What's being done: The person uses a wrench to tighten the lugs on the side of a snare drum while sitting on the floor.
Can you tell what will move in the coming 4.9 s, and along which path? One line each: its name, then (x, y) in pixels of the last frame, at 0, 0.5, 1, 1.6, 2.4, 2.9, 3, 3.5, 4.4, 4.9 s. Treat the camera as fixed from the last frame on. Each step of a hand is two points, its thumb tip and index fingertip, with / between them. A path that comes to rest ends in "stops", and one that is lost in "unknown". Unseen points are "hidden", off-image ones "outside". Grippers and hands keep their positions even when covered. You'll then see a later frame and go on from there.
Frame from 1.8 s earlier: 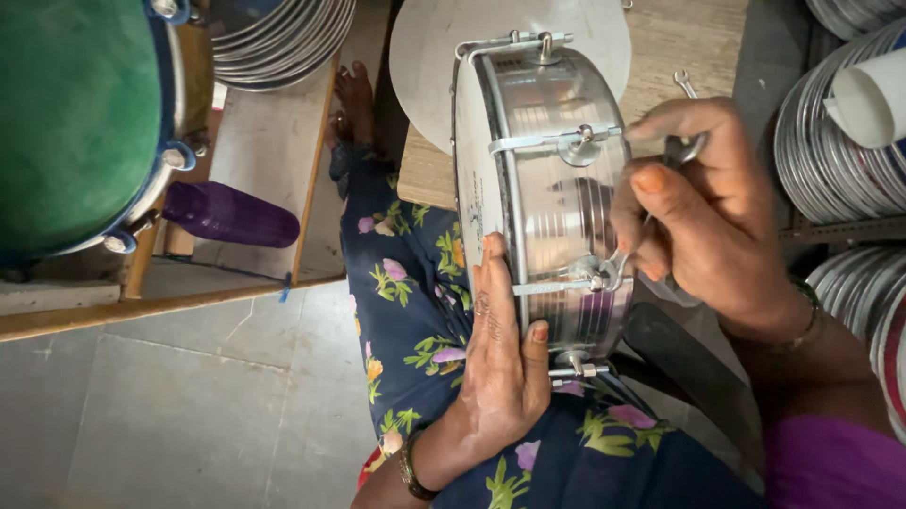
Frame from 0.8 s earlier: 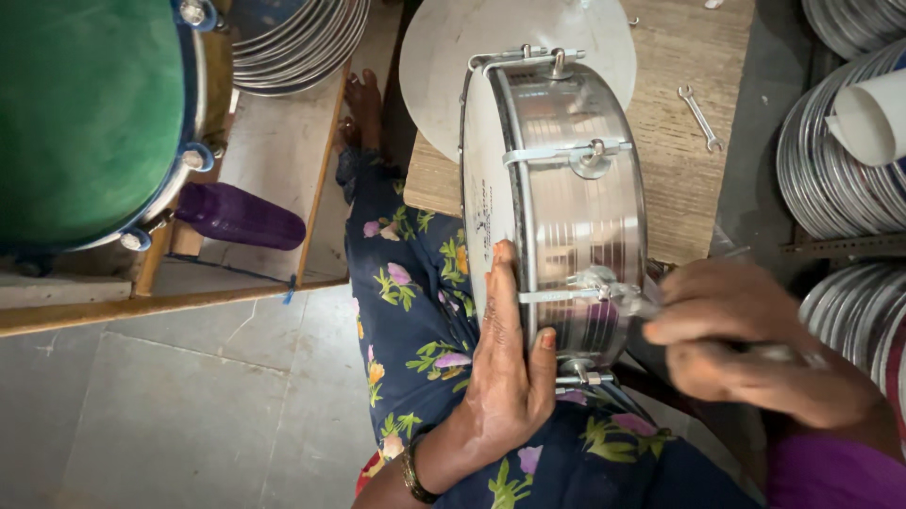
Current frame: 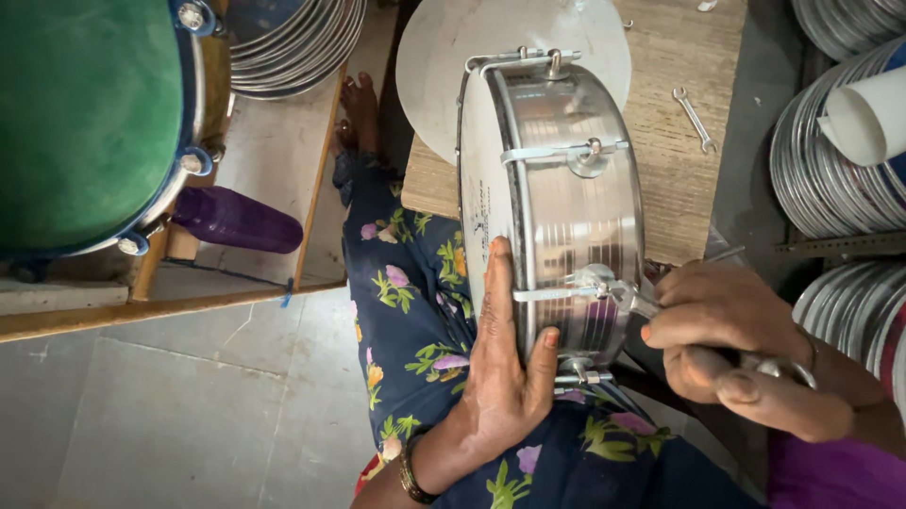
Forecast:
large steel open-end wrench: (704, 336) (710, 323) (737, 301) (698, 263) (691, 363) (688, 246) (715, 274) (713, 350) (697, 366) (726, 315)
left hand: (546, 330)/(489, 253) (549, 332)/(502, 257) (544, 333)/(495, 258) (556, 335)/(513, 260) (566, 335)/(512, 258) (562, 336)/(516, 260) (559, 335)/(512, 258) (562, 334)/(514, 257) (563, 334)/(506, 255) (568, 330)/(519, 250)
right hand: (714, 362)/(678, 329) (712, 343)/(676, 318) (754, 314)/(715, 286) (699, 246)/(714, 218) (665, 377)/(684, 396) (707, 239)/(715, 195) (729, 272)/(741, 234) (700, 349)/(697, 326) (671, 405)/(665, 391) (706, 310)/(685, 300)

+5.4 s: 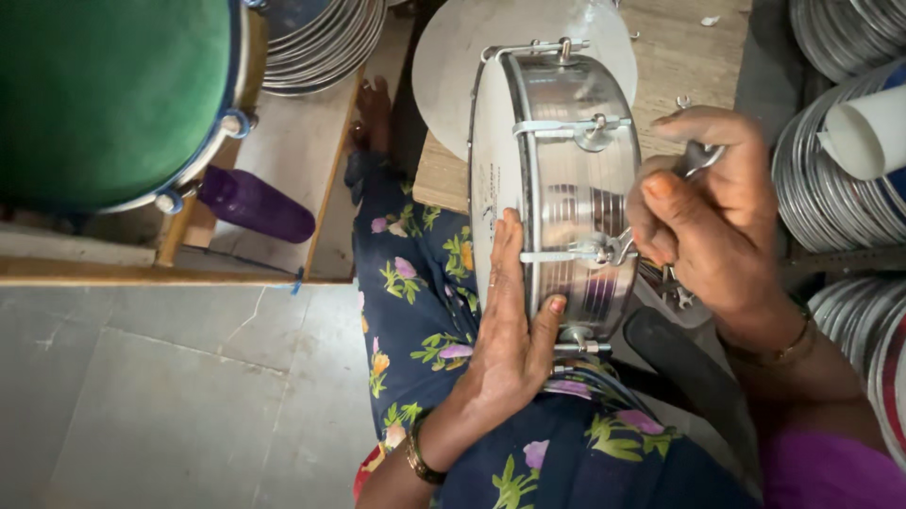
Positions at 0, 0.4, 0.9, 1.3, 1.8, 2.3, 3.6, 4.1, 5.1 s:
chrome snare drum: (556, 194) (553, 194) (555, 182) (567, 182) (560, 193) (562, 201) (567, 211) (553, 196) (554, 156)
large steel open-end wrench: (662, 201) (690, 272) (688, 314) (717, 279) (729, 230) hidden hidden hidden (687, 190)
left hand: (553, 301)/(508, 226) (550, 299)/(501, 225) (558, 290)/(507, 214) (568, 300)/(525, 222) (558, 287)/(509, 209) (498, 210)/(485, 174) (503, 179)/(492, 143) (564, 275)/(532, 192) (573, 241)/(548, 160)
right hand: (668, 188)/(677, 148) (681, 280)/(717, 271) (683, 336)/(643, 315) (709, 286)/(691, 279) (734, 208)/(773, 156) (610, 160)/(601, 148) (607, 206)/(583, 213) (621, 172)/(616, 160) (686, 175)/(694, 131)

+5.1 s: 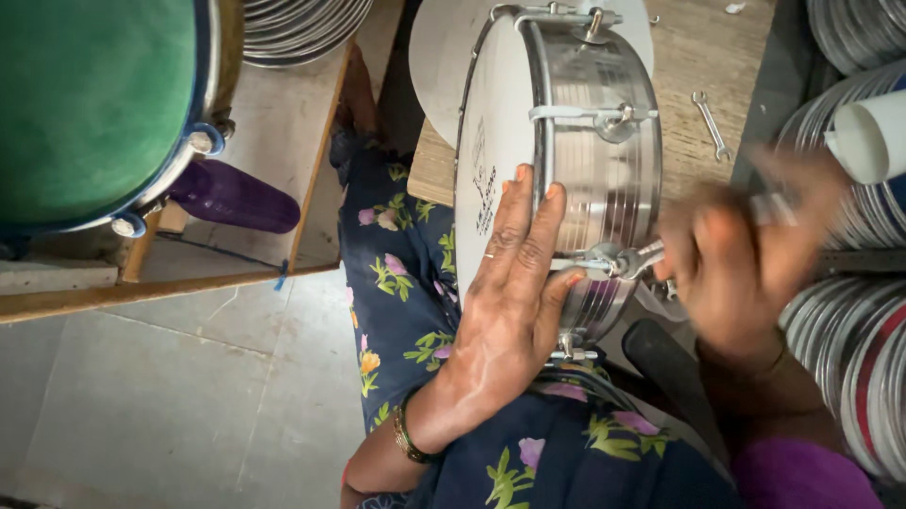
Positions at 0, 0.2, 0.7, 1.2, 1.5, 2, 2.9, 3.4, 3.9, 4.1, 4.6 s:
large steel open-end wrench: (704, 233) (689, 191) (695, 230) (694, 314) (667, 204) (708, 295) (678, 208) (717, 307) (740, 239) (705, 307) (702, 226)
right hand: (704, 217)/(715, 168) (732, 178)/(750, 126) (701, 217)/(717, 175) (691, 307)/(728, 307) (678, 183)/(690, 138) (683, 289)/(693, 273) (677, 192)/(687, 152) (678, 331)/(708, 331) (735, 229)/(749, 190) (700, 315)/(683, 307) (693, 216)/(721, 164)

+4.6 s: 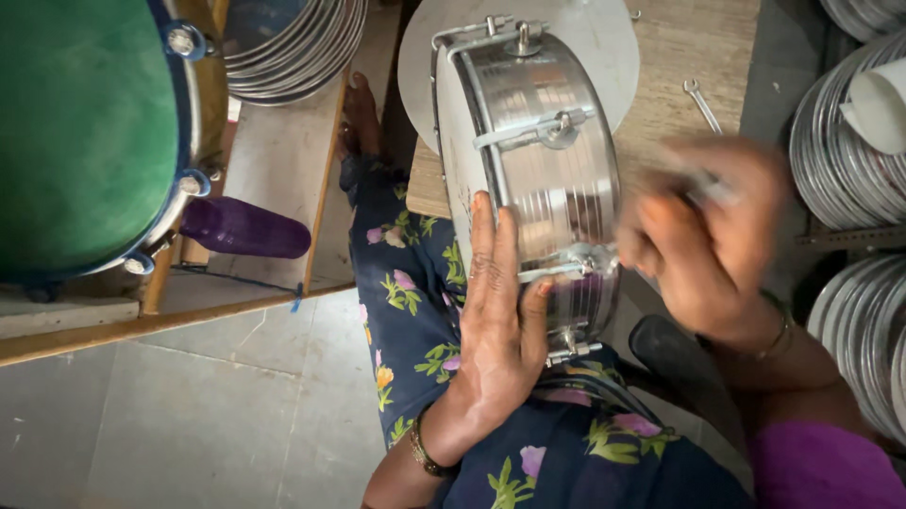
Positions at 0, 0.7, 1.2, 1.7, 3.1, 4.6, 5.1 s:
large steel open-end wrench: (661, 221) (719, 247) (690, 344) (649, 210) (693, 350) (691, 311) (654, 216)
left hand: (540, 281)/(503, 209) (541, 296)/(503, 229) (547, 295)/(509, 227) (536, 283)/(495, 216) (553, 299)/(513, 233) (550, 288)/(512, 221) (544, 289)/(507, 222)
right hand: (653, 211)/(670, 157) (737, 238)/(780, 179) (706, 357)/(636, 327) (641, 192)/(650, 141) (715, 366)/(641, 319) (684, 343)/(698, 318) (642, 183)/(656, 155)

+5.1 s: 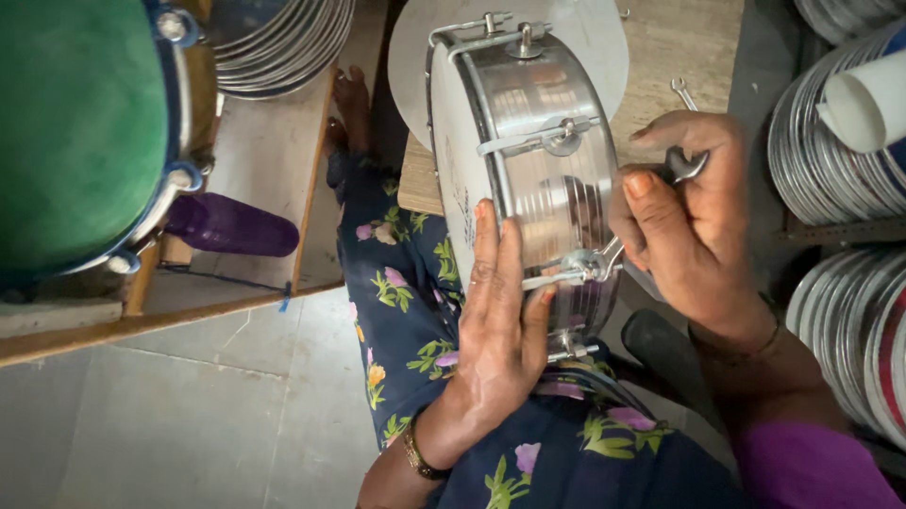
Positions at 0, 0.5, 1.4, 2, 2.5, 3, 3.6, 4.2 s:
chrome snare drum: (529, 194) (523, 193) (530, 207) (506, 236) stops
large steel open-end wrench: (650, 212) (663, 318) (646, 250) (677, 257) (569, 151) (605, 244) (626, 232) (617, 159)
left hand: (541, 285)/(507, 218) (537, 286)/(503, 219) (545, 299)/(477, 221) (500, 288)/(424, 218) (492, 300)/(429, 232) (496, 302)/(429, 235) (493, 301)/(430, 235) (488, 298)/(425, 230)
right hand: (638, 180)/(651, 153) (644, 328)/(668, 349) (635, 226)/(646, 193) (698, 276)/(744, 260) (560, 114)/(556, 77) (618, 226)/(620, 187) (626, 204)/(663, 165) (609, 114)/(624, 48)

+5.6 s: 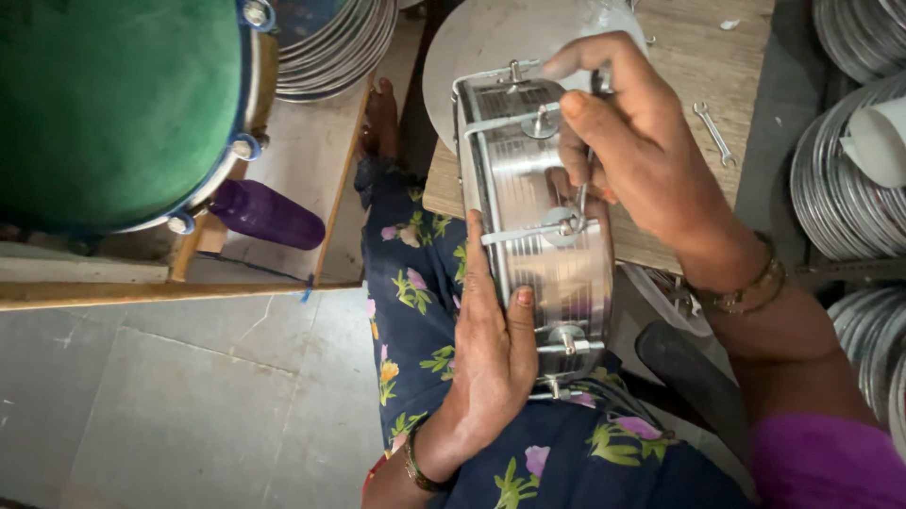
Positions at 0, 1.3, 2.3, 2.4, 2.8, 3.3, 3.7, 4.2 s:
chrome snare drum: (535, 229) (533, 224) (530, 232) (534, 238) (535, 235) (541, 230) (521, 242) (530, 264)
large steel open-end wrench: (590, 153) (607, 186) hidden hidden hidden hidden hidden hidden
left hand: (519, 290)/(467, 221) (514, 290)/(466, 223) (500, 287)/(456, 217) (503, 289)/(459, 219) (506, 283)/(463, 218) (518, 289)/(466, 215) (444, 224)/(456, 204) (459, 240)/(483, 231)
right hand: (587, 99)/(572, 72) (600, 159)/(588, 138) outside/(590, 506) outside/(596, 505) outside/(546, 507) (633, 311)/(635, 279) (616, 190)/(609, 208) (600, 234)/(590, 250)

